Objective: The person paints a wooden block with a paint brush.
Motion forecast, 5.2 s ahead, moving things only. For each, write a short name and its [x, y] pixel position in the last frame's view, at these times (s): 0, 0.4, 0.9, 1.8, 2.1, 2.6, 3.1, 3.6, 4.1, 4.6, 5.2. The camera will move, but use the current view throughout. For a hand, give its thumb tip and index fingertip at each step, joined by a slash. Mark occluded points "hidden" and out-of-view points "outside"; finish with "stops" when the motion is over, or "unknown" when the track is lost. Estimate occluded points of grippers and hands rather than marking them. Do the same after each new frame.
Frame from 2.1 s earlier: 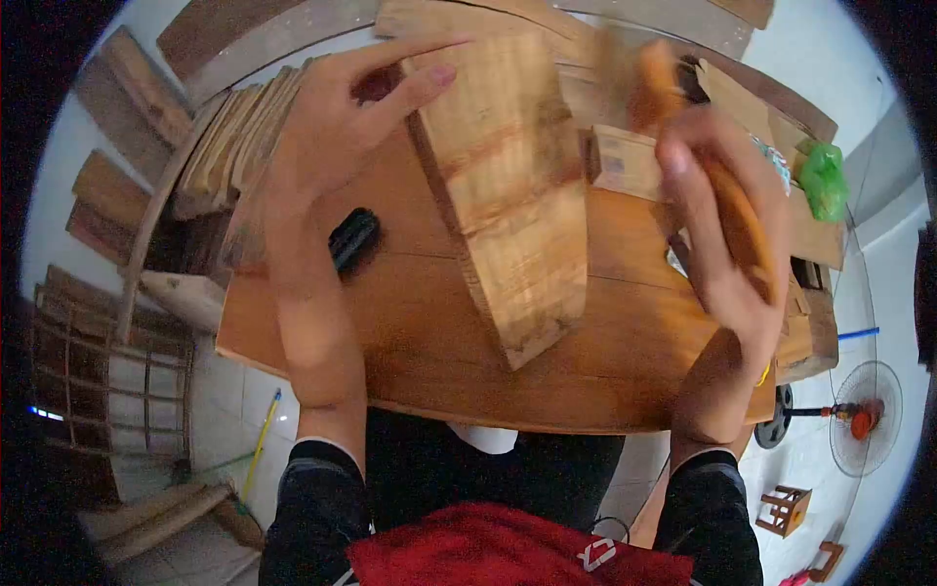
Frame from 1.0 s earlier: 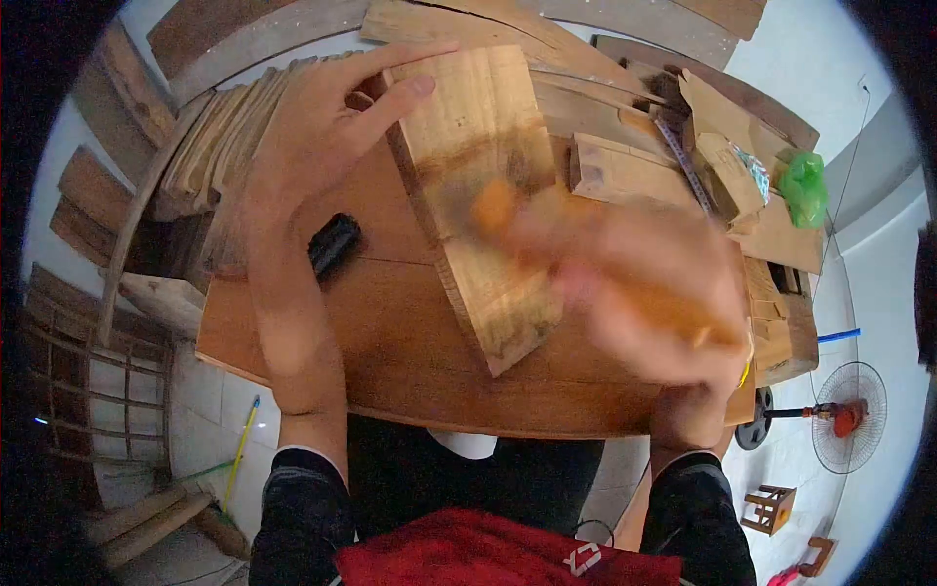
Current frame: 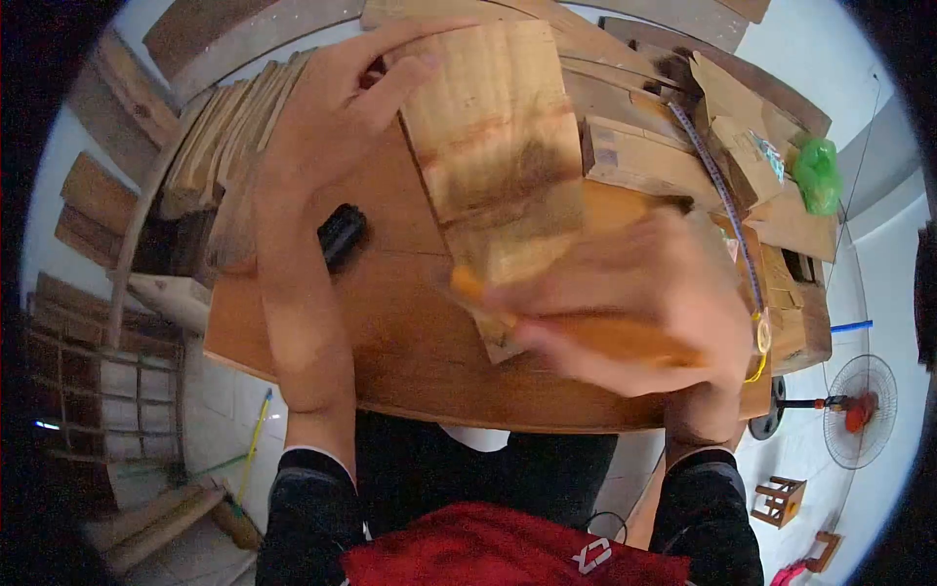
light wooden block: [498, 176] [505, 172] [506, 178] [495, 175] [494, 167] [493, 176] [478, 185] [481, 188] [480, 189] [473, 190] [480, 194]
orange-handled paint brush: [549, 319] [562, 286] [674, 136] [544, 280] [543, 280] [617, 143] [589, 210] [595, 190] [592, 175] [530, 276] [592, 216]
left hand: [429, 58]/[451, 35] [442, 52]/[462, 29] [455, 67]/[463, 32] [459, 63]/[463, 32] [450, 63]/[460, 29] [445, 66]/[446, 30] [438, 63]/[438, 33] [437, 70]/[435, 39] [423, 80]/[425, 46] [421, 80]/[421, 47] [421, 81]/[417, 50]
right hand: [544, 337]/[528, 309] [556, 295]/[540, 274] [641, 155]/[643, 137] [536, 304]/[535, 281] [547, 280]/[540, 263] [592, 194]/[582, 168] [599, 224]/[589, 200] [589, 229]/[586, 206] [585, 202]/[584, 187] [555, 290]/[549, 277] [591, 239]/[586, 225]

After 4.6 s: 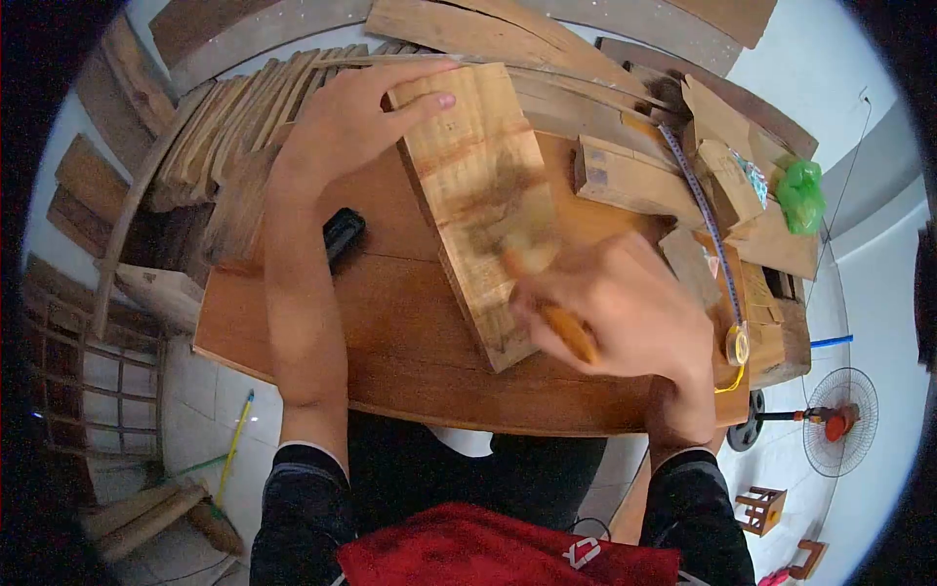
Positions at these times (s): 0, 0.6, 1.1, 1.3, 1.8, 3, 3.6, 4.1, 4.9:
light wooden block: [480, 208] [487, 212] [481, 209] [483, 210] [487, 211] [544, 220] [541, 218] stops
orange-handled paint brush: [534, 290] [592, 239] [559, 302] [537, 342] [526, 368] [653, 138] [598, 228] [619, 219] [671, 149]
left hand: [440, 101]/[440, 67] [441, 101]/[436, 70] [439, 104]/[432, 72] [438, 103]/[428, 71] [431, 105]/[420, 70] [450, 19]/[505, 23] [473, 42]/[510, 52] [498, 75]/[497, 59] [515, 93]/[500, 58]
right hand: [557, 304]/[551, 292] [590, 259]/[587, 246] [566, 328]/[557, 312] [549, 376]/[533, 341] [549, 382]/[534, 372] [621, 195]/[613, 173] [616, 238]/[602, 229] [616, 250]/[611, 241] [663, 169]/[653, 151]

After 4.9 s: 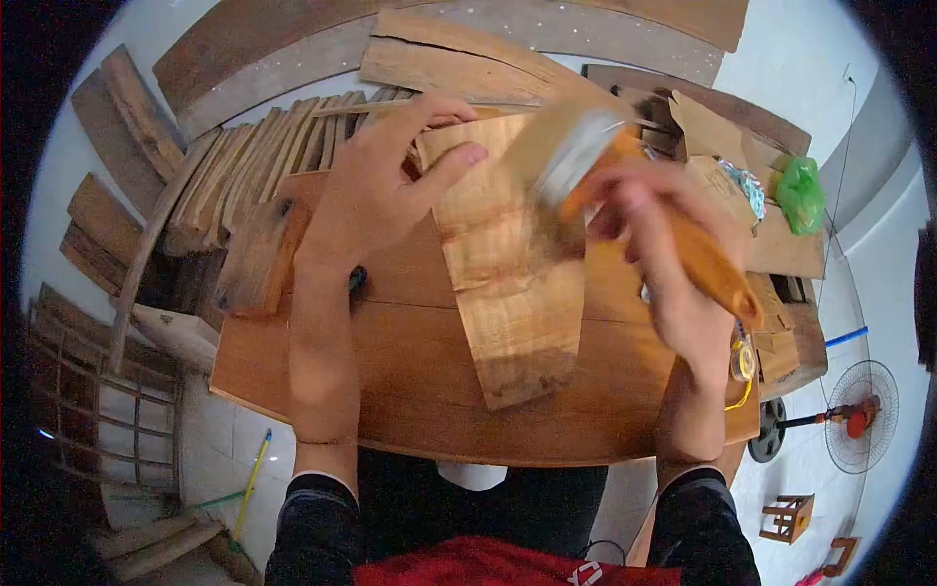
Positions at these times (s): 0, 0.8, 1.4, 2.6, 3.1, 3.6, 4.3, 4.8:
orange-handled paint brush: [622, 183] [560, 278] [549, 302] [570, 249] [536, 280] [536, 287] [612, 182] [614, 212]
left hand: [479, 148]/[464, 116] [473, 150]/[459, 120] [469, 149]/[456, 122] [450, 141]/[448, 81] [455, 129]/[438, 106] [453, 128]/[434, 123] [452, 150]/[447, 124] [459, 155]/[444, 129]
right hand: [616, 204]/[606, 188] [556, 308]/[544, 294] [555, 286]/[550, 274] [550, 254]/[546, 249] [529, 279]/[520, 278] [554, 270]/[535, 270] [588, 233]/[574, 235] [628, 214]/[599, 220]

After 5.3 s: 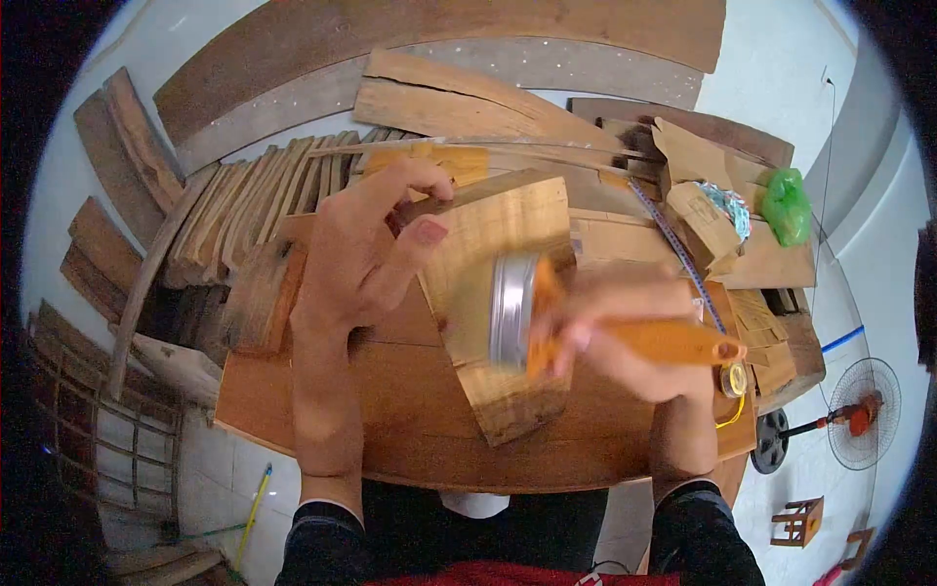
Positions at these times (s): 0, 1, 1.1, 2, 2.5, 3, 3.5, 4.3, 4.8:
orange-handled paint brush: [571, 322] [576, 355] [602, 281] [608, 256] [559, 352] [529, 304] [528, 345] [528, 394] [532, 385]
left hand: [449, 215]/[439, 190] [459, 217]/[432, 184] [460, 216]/[434, 180] [448, 202]/[434, 176] [462, 205]/[439, 187] [458, 202]/[435, 183] [452, 194]/[429, 178] stops
right hand: [574, 330]/[548, 338] [583, 348]/[569, 346] [584, 319]/[575, 302] [573, 278]/[568, 233] [540, 351]/[519, 322] [528, 336]/[503, 301] [526, 377]/[499, 356] [530, 432]/[520, 421] [535, 402]/[525, 384]

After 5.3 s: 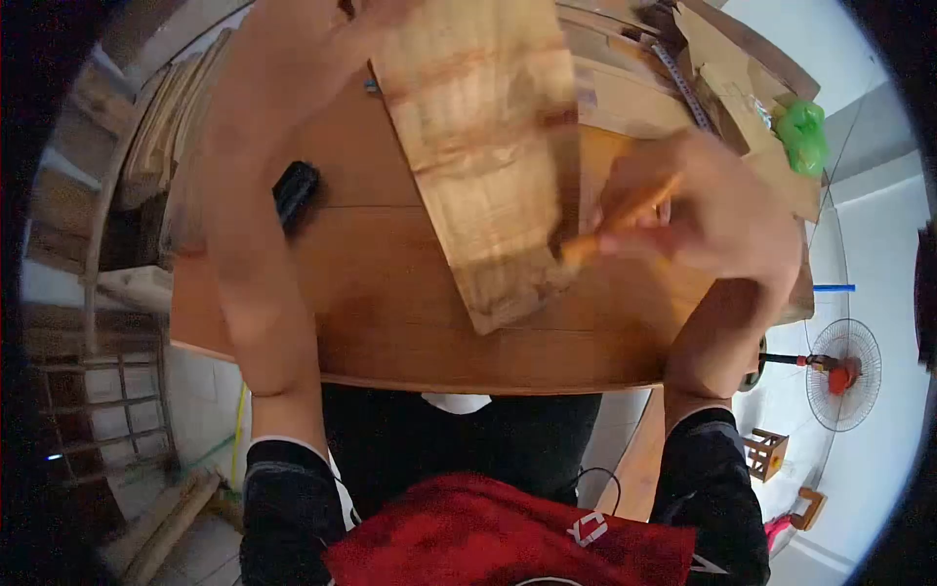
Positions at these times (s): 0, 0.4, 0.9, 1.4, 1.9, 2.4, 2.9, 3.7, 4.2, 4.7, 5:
light wooden block: [486, 151] [462, 135] [503, 125] [511, 123] [523, 130] [525, 145] [359, 174] [420, 171] [406, 169] [410, 167] [400, 173]
orange-handled paint brush: [600, 231] [587, 218] [723, 37] [655, 98] [679, 168] [751, 66] [685, 48] [729, 26] [673, 250] [590, 394] [611, 163]
right hand: [619, 230]/[614, 209] [632, 273]/[601, 251] [731, 31]/[700, 65] [682, 110]/[651, 84] [722, 175]/[681, 150] [809, 116]/[739, 96] [737, 127]/[680, 70] [844, 349]/[691, 218] [777, 409]/[656, 328] [639, 445]/[578, 352] [659, 316]/[622, 258]

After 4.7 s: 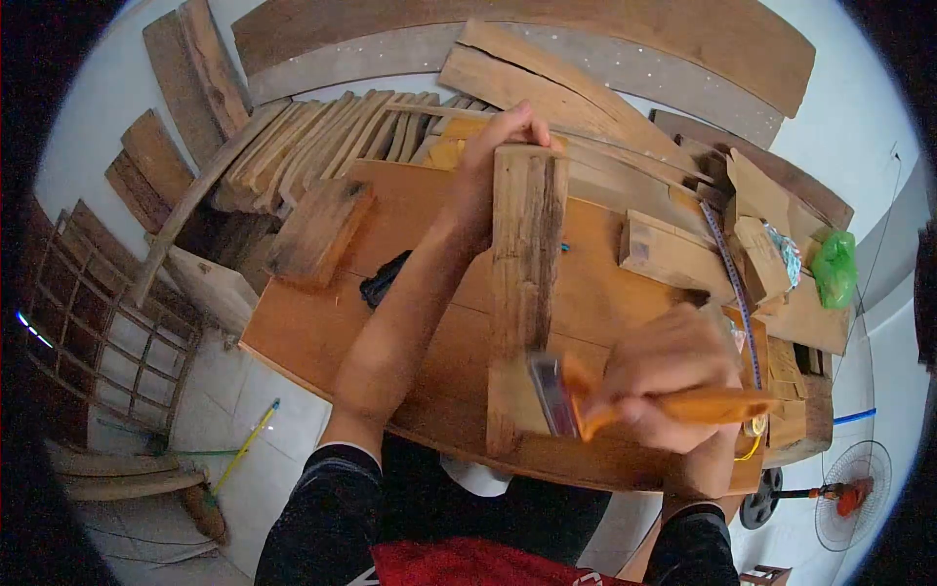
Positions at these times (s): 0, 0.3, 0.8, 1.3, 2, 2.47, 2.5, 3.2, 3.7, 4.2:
light wooden block: [526, 290] [520, 292] [519, 285] [509, 272] [507, 274] [503, 274] [503, 273] [502, 275] [534, 303] [515, 307]
orange-handled paint brush: [608, 403] [627, 310] [622, 358] [598, 401] [597, 357] [574, 399] [586, 370] [602, 331] [675, 249] [639, 304]
left hand: [516, 98]/[542, 141] [519, 99]/[542, 142] [513, 100]/[537, 138] [485, 108]/[516, 137] [479, 119]/[517, 139] [479, 135]/[508, 158] [480, 136]/[509, 160] [480, 131]/[513, 148] [521, 109]/[545, 152] [512, 95]/[575, 146]
right hand: [627, 419]/[604, 390] [639, 370]/[627, 347] [646, 390]/[627, 364] [603, 409]/[588, 396] [596, 407]/[582, 393] [581, 408]/[570, 382] [579, 391]/[570, 362] [608, 346]/[596, 317] [696, 291]/[696, 246] [688, 320]/[691, 278]

